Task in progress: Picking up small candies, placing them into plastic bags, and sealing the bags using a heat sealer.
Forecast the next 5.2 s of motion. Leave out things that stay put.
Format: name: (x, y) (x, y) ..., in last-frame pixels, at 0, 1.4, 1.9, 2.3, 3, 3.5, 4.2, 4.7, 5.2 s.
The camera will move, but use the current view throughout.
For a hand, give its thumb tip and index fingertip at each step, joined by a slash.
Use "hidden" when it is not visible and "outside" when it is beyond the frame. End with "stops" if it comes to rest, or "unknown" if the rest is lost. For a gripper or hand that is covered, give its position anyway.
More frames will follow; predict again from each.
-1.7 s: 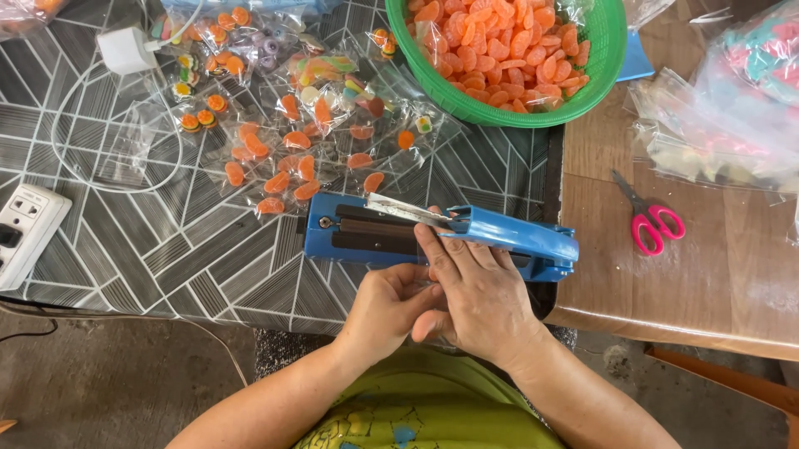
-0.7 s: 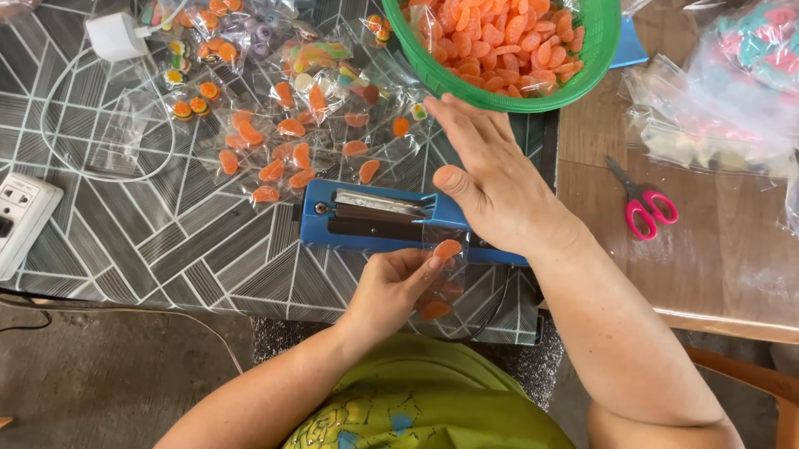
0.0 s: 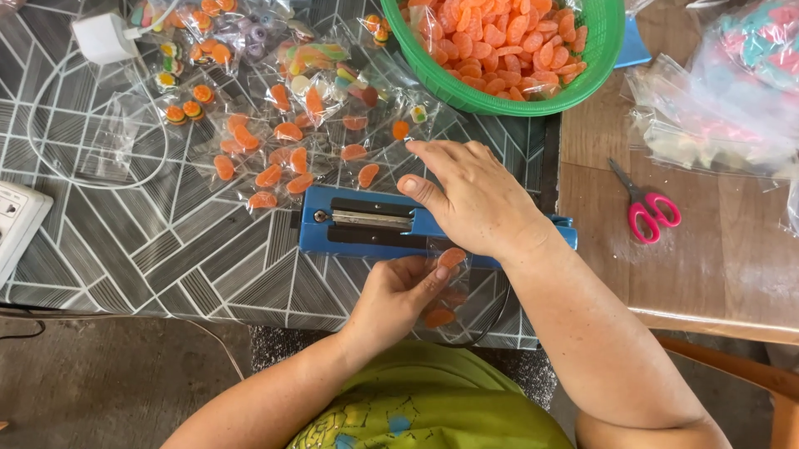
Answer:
blue heat sealer with hinged arm: (434, 223) (431, 230) (426, 232) (443, 221) (469, 218) stops
clear plastic bag with orange candies: (446, 284) (446, 285) (446, 288) (445, 282) (445, 281) (438, 298) (445, 283) stops
left hand: (464, 267)/(465, 286) (450, 274)/(462, 282) (450, 275)/(461, 283) (455, 269)/(457, 280) (454, 270)/(454, 273) (448, 269)/(448, 280) (453, 270)/(453, 276) (449, 294)/(449, 273) (417, 223)/(411, 219)
right hand: (402, 174)/(408, 147) (417, 175)/(410, 166) (415, 176)/(410, 164) (428, 161)/(418, 162) (484, 280)/(465, 230) (456, 266)/(434, 230) (513, 281)/(489, 236) (486, 289)/(490, 259) (454, 294)/(436, 285)

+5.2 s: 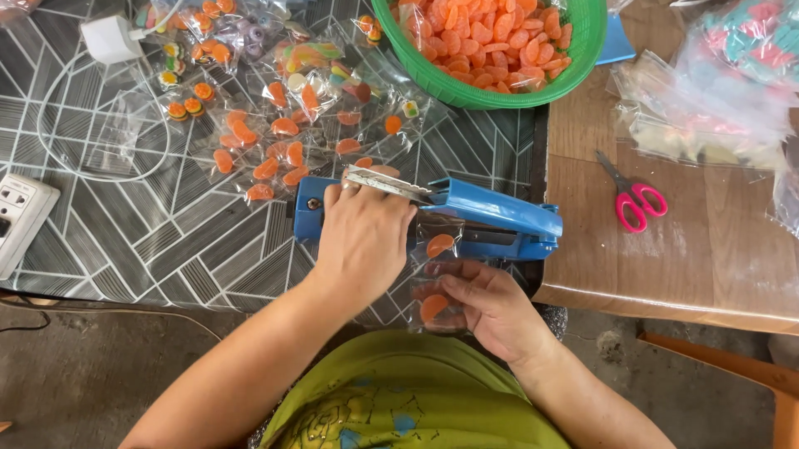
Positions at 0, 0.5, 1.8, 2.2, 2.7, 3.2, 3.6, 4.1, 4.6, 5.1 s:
pink-handled scissors: (628, 191) (628, 191) (632, 192) (635, 238) (531, 367) (470, 355) (474, 358) (470, 356) (457, 353) (456, 352)
clear plastic bag with orange candies: (438, 273) (432, 276) (372, 279) (368, 267) (391, 278) (411, 291) (414, 299) (415, 300) (420, 311) (420, 311)
left hand: (407, 211)/(402, 208) (429, 225)/(422, 225) (374, 305)/(385, 254) (370, 306)/(383, 252) (380, 326)/(407, 269) (397, 338)/(432, 280) (401, 345)/(439, 286) (401, 347)/(439, 286) (411, 353)/(446, 296) (412, 356)/(446, 297)
right hand: (444, 280)/(427, 272) (443, 271)/(419, 272) (633, 211)/(635, 198) (633, 258)/(647, 235) (511, 394)/(489, 340) (468, 381)/(446, 342) (475, 383)/(451, 347) (465, 389)/(449, 350) (448, 381)/(435, 346) (447, 381)/(436, 348)

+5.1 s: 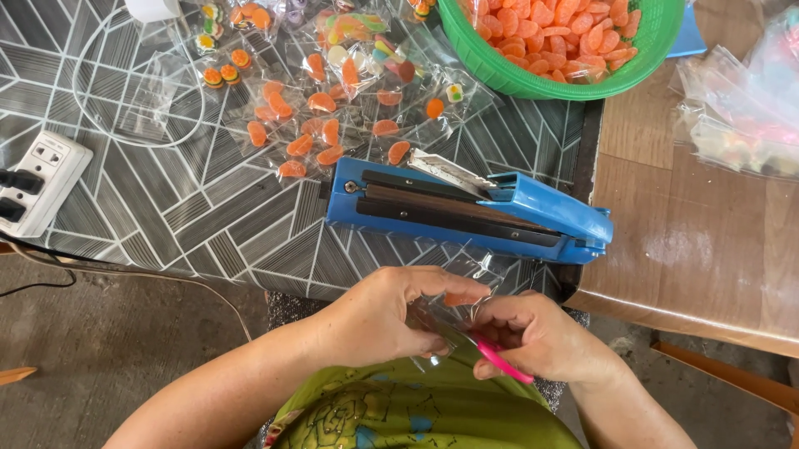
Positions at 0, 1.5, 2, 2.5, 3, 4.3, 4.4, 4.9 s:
pink-handled scissors: (484, 348) (705, 211) stops
narrow clear plastic bag: hidden hidden hidden hidden (718, 153) (757, 155) outside (538, 284)
left hand: (445, 350)/(485, 293) (444, 386)/(456, 400) unknown
right hand: (474, 376)/(463, 343) (691, 240)/(707, 220) (671, 257)/(682, 237) (717, 144)/(710, 157) (728, 143)/(738, 144) outside/(790, 150) outside (564, 272)/(555, 269)

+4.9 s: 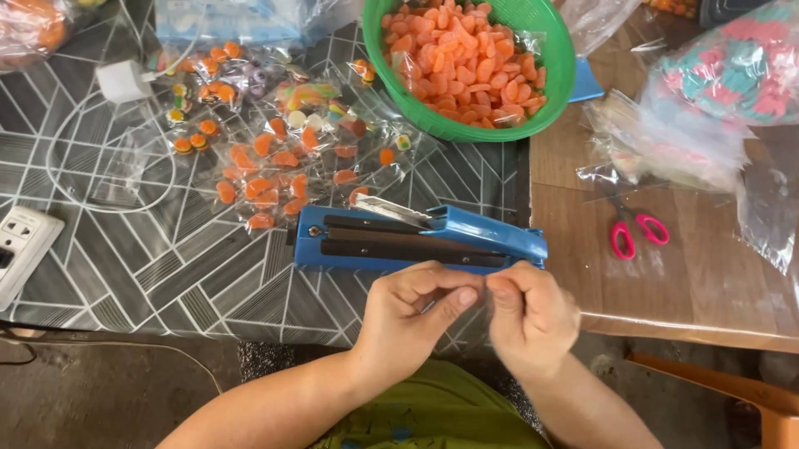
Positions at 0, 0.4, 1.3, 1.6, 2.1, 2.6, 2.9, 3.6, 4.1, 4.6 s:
narrow clear plastic bag: (481, 299) (435, 319) (408, 312) (414, 310) hidden hidden hidden hidden hidden (415, 347)
empty clear plastic sleeve: (618, 177) (618, 177) (645, 189) (629, 204) stops
left hand: (473, 299)/(480, 278) (425, 292)/(409, 270) (396, 281)/(393, 298) (392, 288)/(410, 293) unknown
right hand: (500, 286)/(496, 285) (436, 286)/(437, 283) (680, 178)/(751, 173) (646, 219)/(658, 210) outside (766, 254)/(771, 249) (762, 248)/(775, 251) (773, 255)/(736, 255) (738, 247)/(729, 247) (502, 387)/(492, 337)

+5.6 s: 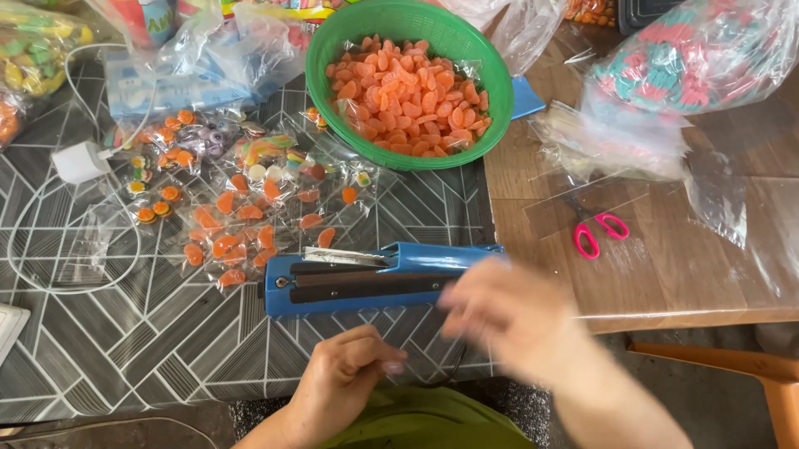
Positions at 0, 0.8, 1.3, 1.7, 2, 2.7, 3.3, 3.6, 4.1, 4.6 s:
narrow clear plastic bag: (402, 368) (380, 330) (405, 346) (403, 355) (401, 349) (400, 365) (386, 340) (360, 305) (381, 295) (387, 274)
orange jelly candy slice: hidden (473, 95) (415, 327) (411, 336) (401, 337) hidden hidden hidden (383, 315) (391, 297)
left hand: (397, 359)/(403, 361) (362, 320)/(375, 327) (393, 336)/(403, 334) (394, 338)/(397, 335) (398, 343)/(399, 318) (412, 380)/(412, 371) (396, 406)/(394, 387) (370, 379)/(378, 380) (388, 327)/(391, 314) (387, 303)/(399, 313)
right hand: (453, 311)/(452, 295) (479, 91)/(472, 88) (421, 323)/(406, 315) (414, 335)/(406, 331) (411, 343)/(408, 326) (403, 360)/(402, 360) (397, 319)/(402, 329) (363, 275)/(365, 266) (369, 370)/(367, 274) (483, 339)/(457, 300)

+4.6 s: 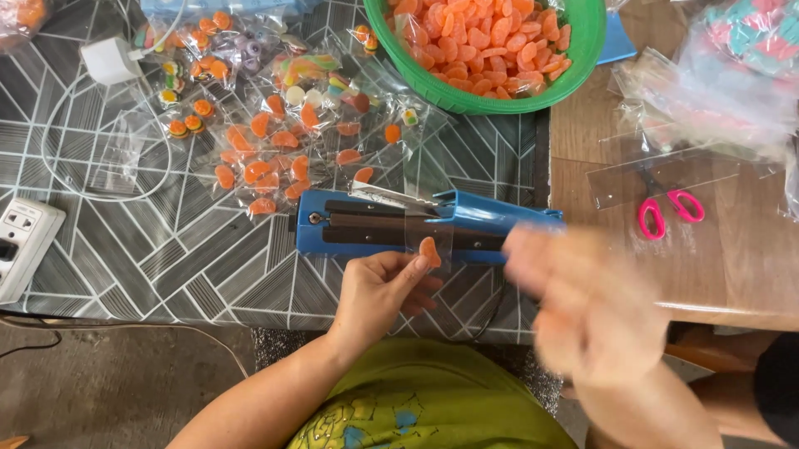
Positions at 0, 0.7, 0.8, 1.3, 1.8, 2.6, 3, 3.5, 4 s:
blue heat sealer with hinged arm: (459, 216) (429, 219) (429, 220) (425, 222) (424, 224) (424, 225) (425, 223) (449, 221) (459, 215)
narrow clear plastic bag: (428, 227) (438, 245) (438, 245) (441, 247) (439, 248) (439, 247) (438, 247) (443, 241) (441, 235)
left hand: (425, 258)/(434, 269) (438, 252)/(447, 263) (439, 252)/(447, 263) (440, 255)/(447, 265) (444, 256)/(444, 271) (451, 261)/(444, 271) (446, 255)/(445, 269) (449, 253)/(449, 263) (444, 255)/(446, 262)
right hand: (550, 317)/(519, 269) (416, 183)/(418, 119) (415, 183)/(418, 120) (409, 179)/(412, 132) (406, 176)/(412, 151) (410, 175)/(414, 159) (412, 174)/(415, 160) (467, 162)/(459, 138) (486, 265)/(467, 231)

